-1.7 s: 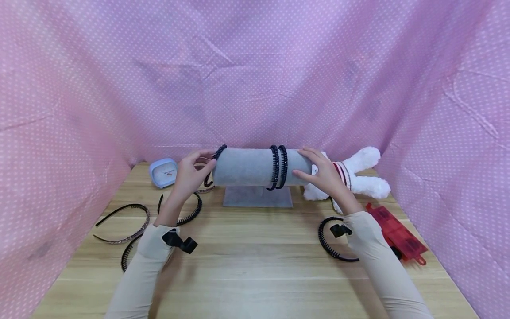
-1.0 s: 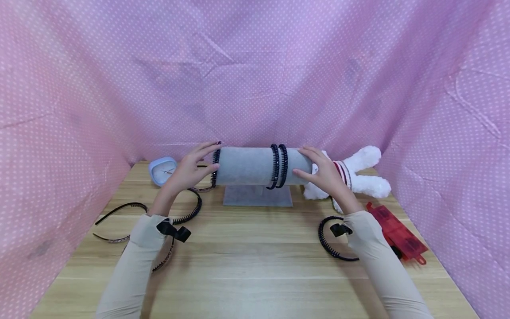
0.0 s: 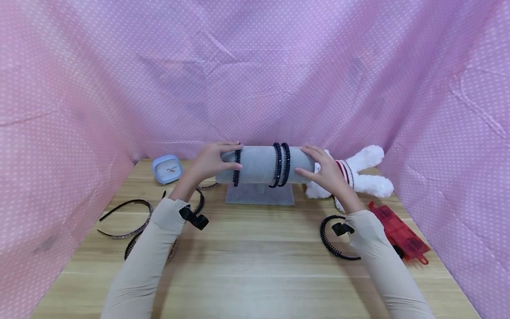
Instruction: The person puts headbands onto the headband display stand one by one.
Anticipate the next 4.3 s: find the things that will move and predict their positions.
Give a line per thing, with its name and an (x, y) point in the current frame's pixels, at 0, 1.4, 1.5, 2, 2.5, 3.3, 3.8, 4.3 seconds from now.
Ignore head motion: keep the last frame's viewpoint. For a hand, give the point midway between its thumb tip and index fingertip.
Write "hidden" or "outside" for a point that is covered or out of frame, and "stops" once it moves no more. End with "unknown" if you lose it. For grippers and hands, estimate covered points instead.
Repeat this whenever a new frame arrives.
black toothed headband: (237, 164) (267, 165) stops
left hand: (240, 157) (272, 159) (272, 159) (274, 159) (273, 156) (272, 151) (267, 146) (221, 144)

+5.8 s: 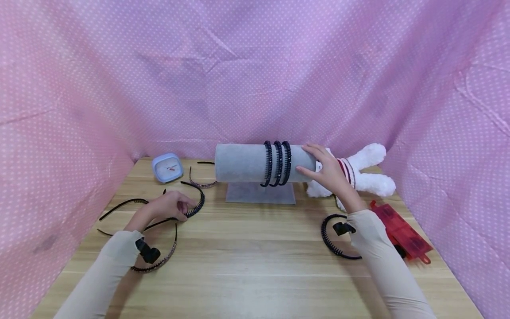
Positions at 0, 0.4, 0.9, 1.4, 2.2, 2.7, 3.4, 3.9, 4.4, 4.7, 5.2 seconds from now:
black toothed headband: (198, 206) (198, 197) (194, 184) (190, 173) (211, 156) (216, 158) (221, 163) (223, 162) (226, 163) (234, 163) (245, 163)
left hand: (187, 215) (185, 205) (187, 188) (186, 171) (208, 152) (213, 154) (219, 154) (223, 156) (227, 156) (234, 156) (246, 156)

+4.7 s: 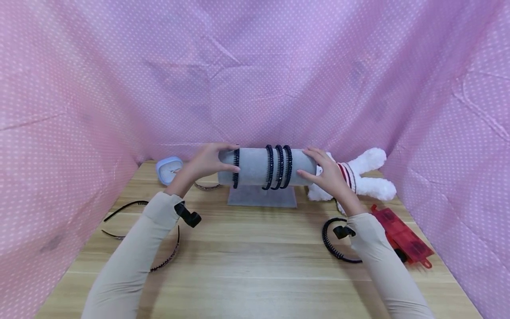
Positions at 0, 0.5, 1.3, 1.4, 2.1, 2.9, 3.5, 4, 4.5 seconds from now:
black toothed headband: (237, 166) (247, 166) (264, 166) stops
left hand: (237, 159) (249, 159) (266, 159) (266, 159) (266, 158) (296, 198) (320, 234) (325, 242) (324, 243)

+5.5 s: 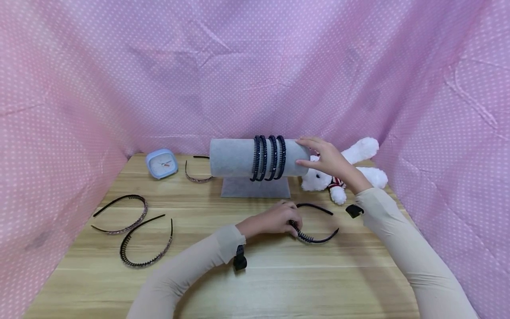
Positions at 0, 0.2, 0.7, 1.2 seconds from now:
black toothed headband: (293, 225) (291, 224) (291, 222) (268, 213)
left hand: (298, 236) (299, 236) (296, 229) (271, 216)

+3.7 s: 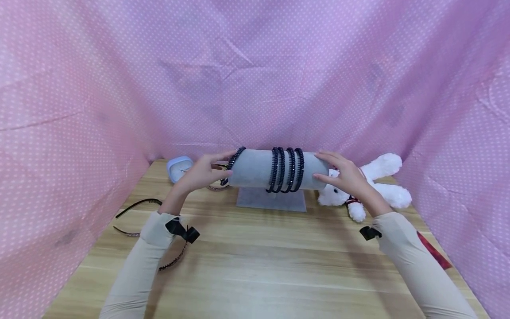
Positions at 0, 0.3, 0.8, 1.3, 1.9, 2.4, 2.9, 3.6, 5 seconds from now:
black toothed headband: (233, 161) (238, 167) (240, 166) (246, 167) (256, 167) (263, 168) (269, 168) stops
left hand: (231, 162) (233, 165) (238, 165) (247, 164) (258, 164) (264, 164) (270, 164) (265, 161) (219, 190)

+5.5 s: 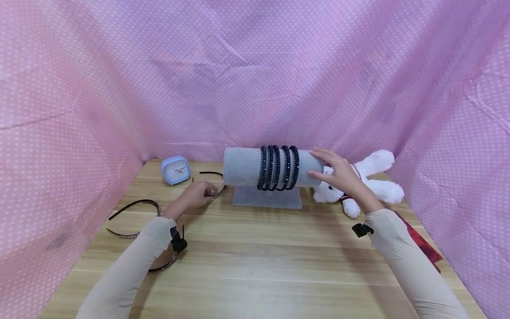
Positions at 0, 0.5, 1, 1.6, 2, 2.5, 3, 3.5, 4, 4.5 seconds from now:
pink beaded headband: (216, 192) (210, 177) (196, 171) (202, 156) (215, 152) (227, 156) (226, 160) (228, 165) (230, 165) (236, 166)
left hand: (213, 196) (207, 179) (195, 165) (201, 152) (213, 147) (227, 153) (226, 151) (225, 154) (229, 155) (234, 157)

